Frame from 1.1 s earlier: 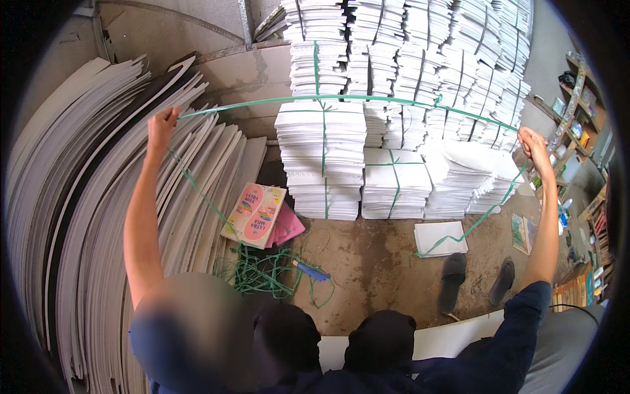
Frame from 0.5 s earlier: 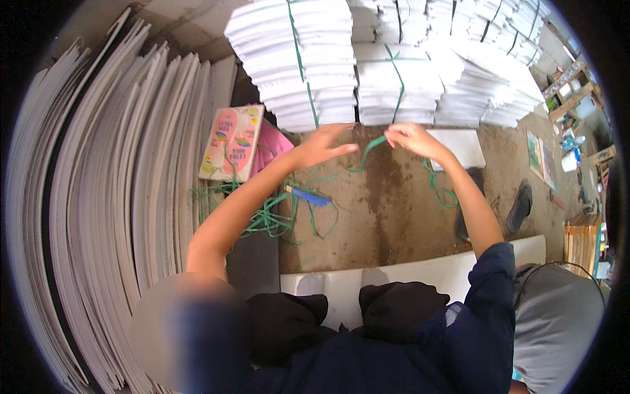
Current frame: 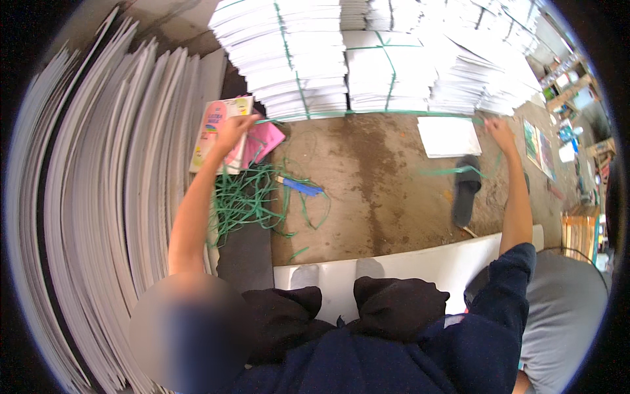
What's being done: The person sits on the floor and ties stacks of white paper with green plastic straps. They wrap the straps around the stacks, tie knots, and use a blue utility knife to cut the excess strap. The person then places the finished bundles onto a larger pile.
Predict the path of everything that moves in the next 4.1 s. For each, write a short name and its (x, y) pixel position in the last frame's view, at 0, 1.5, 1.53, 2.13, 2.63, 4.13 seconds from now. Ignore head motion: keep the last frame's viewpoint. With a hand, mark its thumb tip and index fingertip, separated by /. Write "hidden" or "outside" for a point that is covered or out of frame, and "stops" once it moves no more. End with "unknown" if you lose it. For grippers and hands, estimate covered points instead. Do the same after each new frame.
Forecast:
long green plastic strap: (374, 112) (356, 162) (357, 166) (352, 182) (360, 178) (360, 178)
left hand: (249, 118)/(248, 126) (247, 159)/(238, 168) (251, 163)/(242, 171) (256, 166)/(254, 166) (233, 141)/(235, 140) (433, 41)/(424, 44)
right hand: (472, 120)/(476, 123) (466, 159)/(466, 166) (465, 164)/(466, 171) (444, 168)/(450, 168) (473, 152)/(478, 153) (462, 64)/(461, 67)

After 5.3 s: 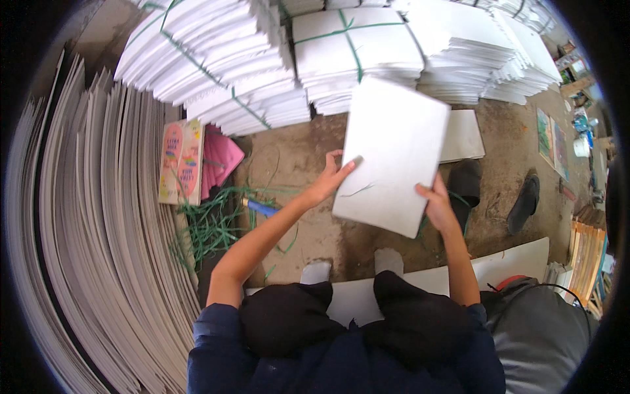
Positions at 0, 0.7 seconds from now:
stack of white paper: (392, 156) (338, 187)
left hand: (352, 163)/(339, 155) (354, 156)/(347, 135)
right hand: (417, 183)/(424, 162) (421, 158)/(433, 155)

